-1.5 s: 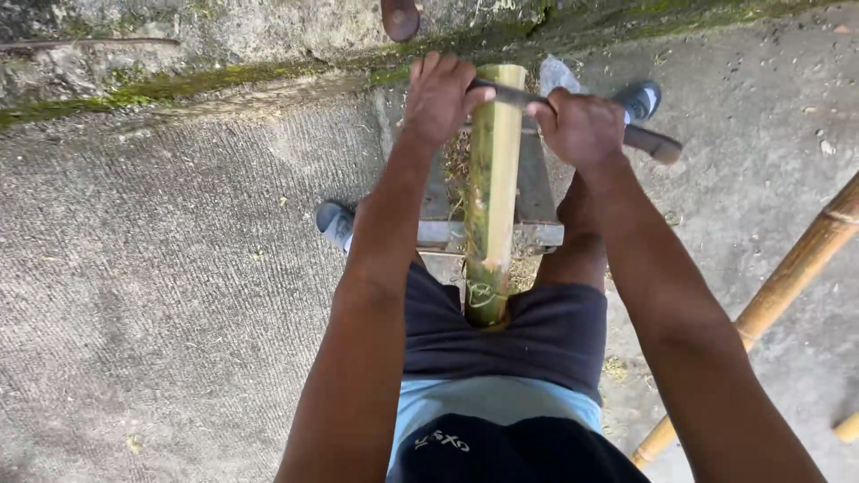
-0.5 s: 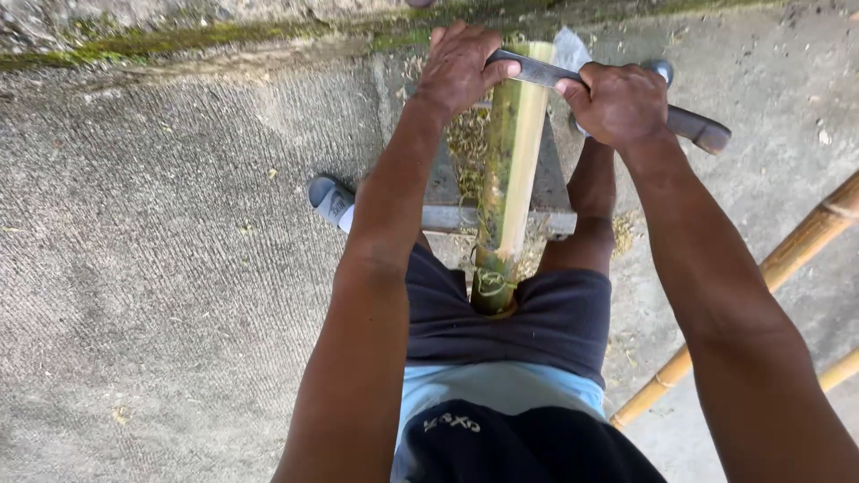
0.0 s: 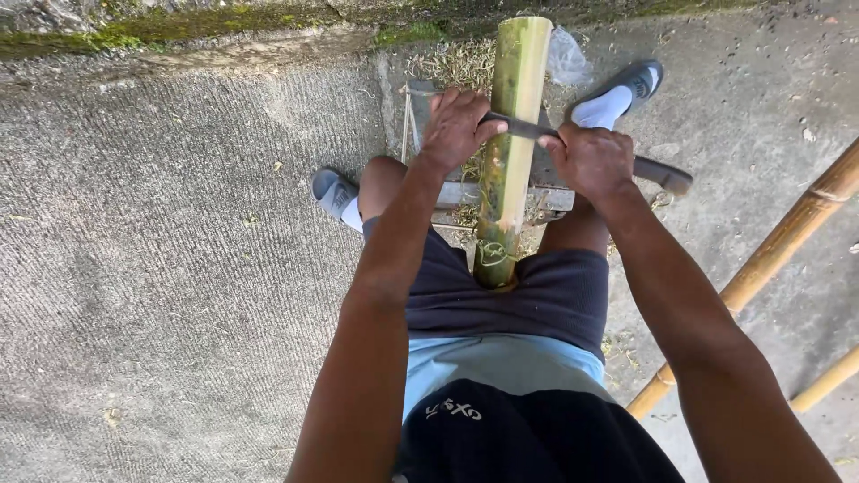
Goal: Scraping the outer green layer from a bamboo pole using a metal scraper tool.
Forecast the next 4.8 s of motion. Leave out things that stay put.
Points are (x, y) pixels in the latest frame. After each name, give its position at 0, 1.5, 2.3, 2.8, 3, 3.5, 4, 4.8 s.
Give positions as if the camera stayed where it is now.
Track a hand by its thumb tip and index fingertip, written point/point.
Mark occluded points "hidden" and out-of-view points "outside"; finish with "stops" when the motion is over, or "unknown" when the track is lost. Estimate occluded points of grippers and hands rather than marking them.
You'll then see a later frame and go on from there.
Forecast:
long metal scraper knife: (553, 137) (569, 80) (582, 22) (572, 18) (571, 15) (573, 29) (559, 109) (548, 221)
left hand: (507, 129)/(486, 117) (481, 79)/(468, 73) (474, 33)/(471, 29) (503, 24)/(480, 4) (510, 18)/(479, 2) (511, 33)/(481, 18) (503, 107)/(474, 97) (498, 218)/(474, 206)
right hand: (542, 140)/(566, 142) (558, 84)/(578, 87) (574, 30)/(590, 36) (550, 31)/(579, 31) (550, 27)/(577, 31) (543, 38)/(576, 43) (532, 112)/(557, 114) (527, 224)/(546, 226)

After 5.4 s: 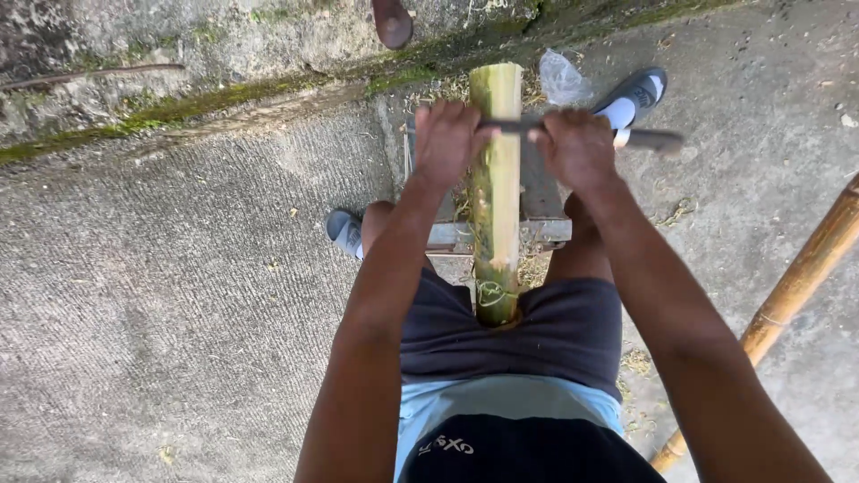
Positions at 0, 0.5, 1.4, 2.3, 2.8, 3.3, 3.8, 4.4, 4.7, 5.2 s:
long metal scraper knife: (544, 131) (548, 49) (543, 152) (545, 112) (542, 105) (545, 106) (547, 127) (544, 118) (552, 75) (544, 91)
left hand: (500, 136)/(477, 123) (497, 56)/(468, 38) (495, 157)/(473, 142) (494, 130)/(471, 97) (488, 124)/(476, 90) (491, 112)/(472, 82) (491, 134)/(469, 102) (491, 125)/(469, 89) (495, 88)/(473, 56) (488, 100)/(462, 83)
right hand: (531, 134)/(549, 138) (529, 53)/(551, 53) (524, 158)/(545, 158) (517, 126)/(543, 122) (519, 112)/(543, 106) (519, 113)/(544, 105) (519, 128)/(539, 118) (514, 125)/(539, 116) (521, 82)/(547, 78) (512, 98)/(544, 100)

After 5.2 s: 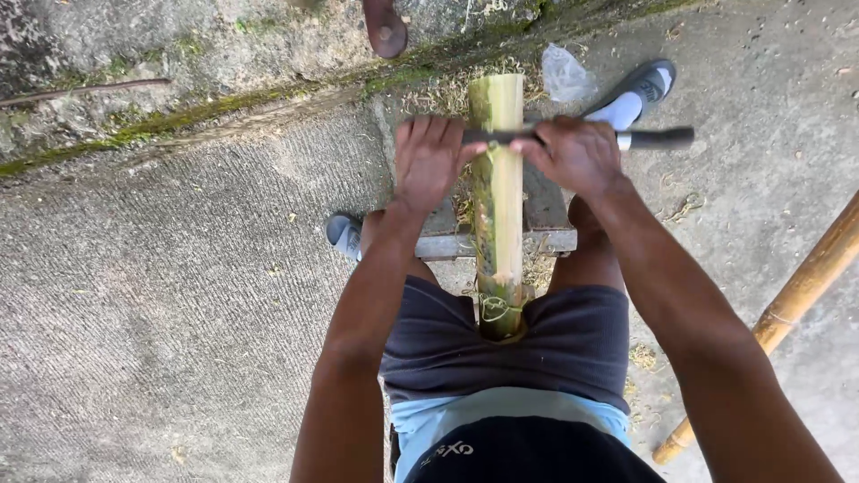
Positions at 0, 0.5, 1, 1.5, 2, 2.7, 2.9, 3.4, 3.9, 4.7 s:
long metal scraper knife: (545, 137) (541, 90) (549, 103) (545, 170) (543, 222) (546, 252) (546, 281) (543, 266) (535, 242) (534, 254)
left hand: (488, 149)/(460, 128) (483, 94)/(450, 74) (486, 107)/(453, 95) (489, 172)/(459, 157) (493, 222)/(465, 201) (502, 248)/(478, 228) (504, 266)/(482, 246) (507, 257)/(481, 235) (507, 246)/(483, 229) (505, 247)/(483, 233)
right hand: (513, 145)/(546, 143) (509, 97)/(539, 100) (504, 110)/(536, 105) (504, 175)/(535, 169) (508, 225)/(536, 219) (518, 253)/(543, 255) (523, 273)/(546, 272) (522, 261)/(543, 258) (521, 252)/(543, 255) (522, 251)/(537, 246)

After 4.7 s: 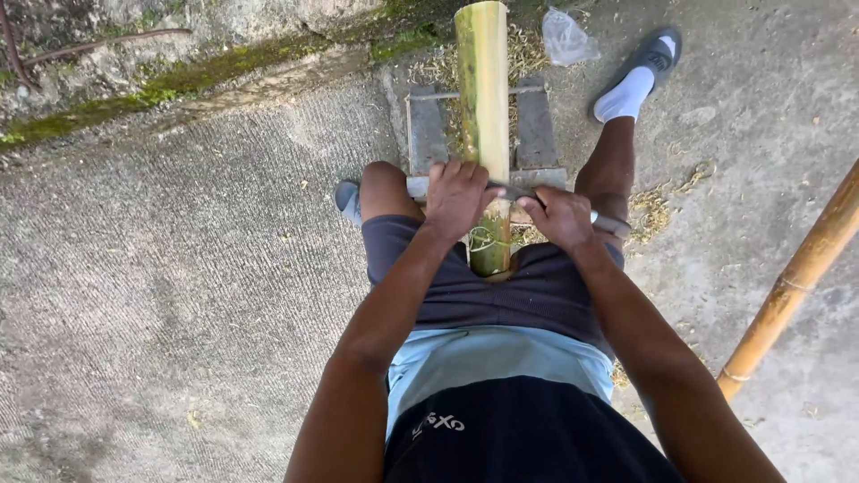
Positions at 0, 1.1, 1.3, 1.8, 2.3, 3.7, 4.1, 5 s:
long metal scraper knife: (532, 199) (529, 184) (533, 223) (540, 43) (541, 73) (544, 250) (546, 115) (545, 170)
left hand: (503, 189)/(481, 176) (493, 184)/(467, 175) (499, 218)/(474, 208) (501, 37)/(470, 25) (490, 74)/(459, 69) (500, 243)/(476, 235) (495, 116)/(467, 112) (499, 211)/(475, 184)
right hand: (520, 197)/(536, 194) (514, 189)/(535, 184) (518, 222)/(535, 210) (516, 46)/(547, 50) (506, 79)/(539, 76) (521, 248)/(545, 244) (517, 122)/(546, 122) (524, 168)/(544, 169)

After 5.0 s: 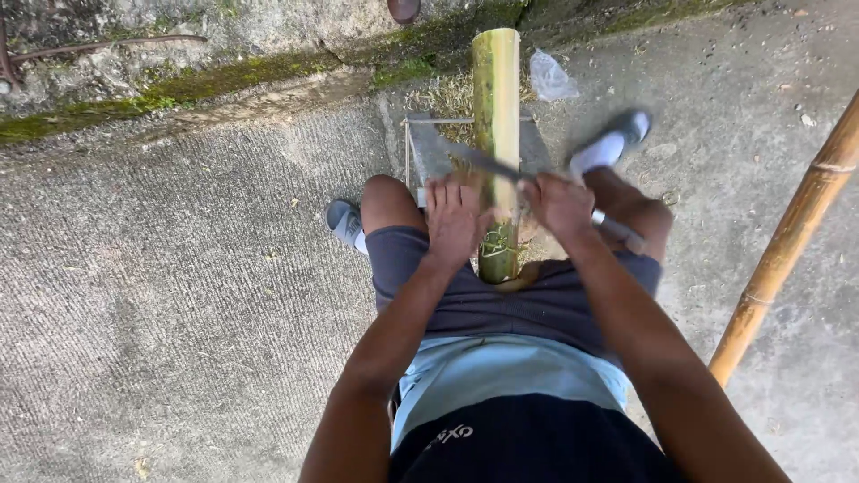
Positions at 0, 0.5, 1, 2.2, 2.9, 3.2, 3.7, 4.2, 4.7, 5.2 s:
long metal scraper knife: (540, 188) (516, 55) (512, 52) (531, 118) (547, 132) (552, 83) (544, 66) (545, 88) (542, 157) (544, 180)
short green bamboo pole: (498, 154) (502, 150) (502, 150) (499, 177) (518, 168) stops
left hand: (501, 220)/(478, 196) (494, 298)/(467, 288) (497, 304)/(474, 289) (495, 315)/(474, 300) (501, 131)/(494, 114) (505, 80)/(486, 63) (503, 66)/(477, 50) (504, 87)/(478, 72) (502, 157)/(477, 145) (503, 183)/(482, 172)
right hand: (522, 184)/(538, 188) (486, 63)/(524, 45) (479, 72)/(521, 48) (507, 121)/(536, 118) (535, 134)/(552, 138) (534, 87)/(559, 102) (525, 68)/(549, 81) (523, 88)/(549, 99) (522, 158)/(546, 166) (526, 184)/(549, 187)

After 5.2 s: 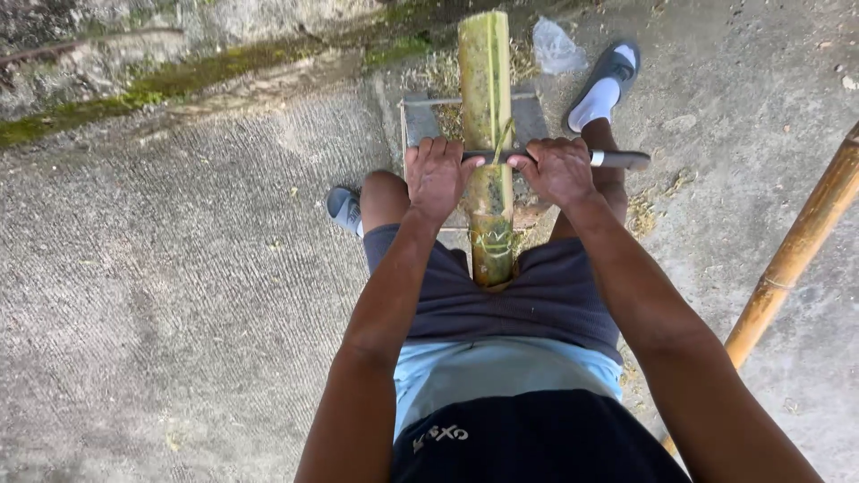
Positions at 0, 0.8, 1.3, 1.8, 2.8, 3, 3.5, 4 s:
long metal scraper knife: (526, 157) (529, 129) (531, 183) (536, 194) (529, 177) (524, 122) (522, 28) (521, 31)
left hand: (481, 164)/(459, 153) (483, 133)/(456, 126) (484, 186)/(462, 177) (485, 192)/(462, 185) (482, 171)/(460, 159) (479, 122)/(456, 109) (481, 26)/(456, 1) (480, 31)/outside
right hand: (508, 162)/(534, 164) (505, 132)/(534, 136) (510, 187)/(535, 188) (511, 190)/(534, 189) (512, 172)/(532, 176) (506, 119)/(531, 126) (506, 33)/(535, 46) (505, 37)/(531, 42)

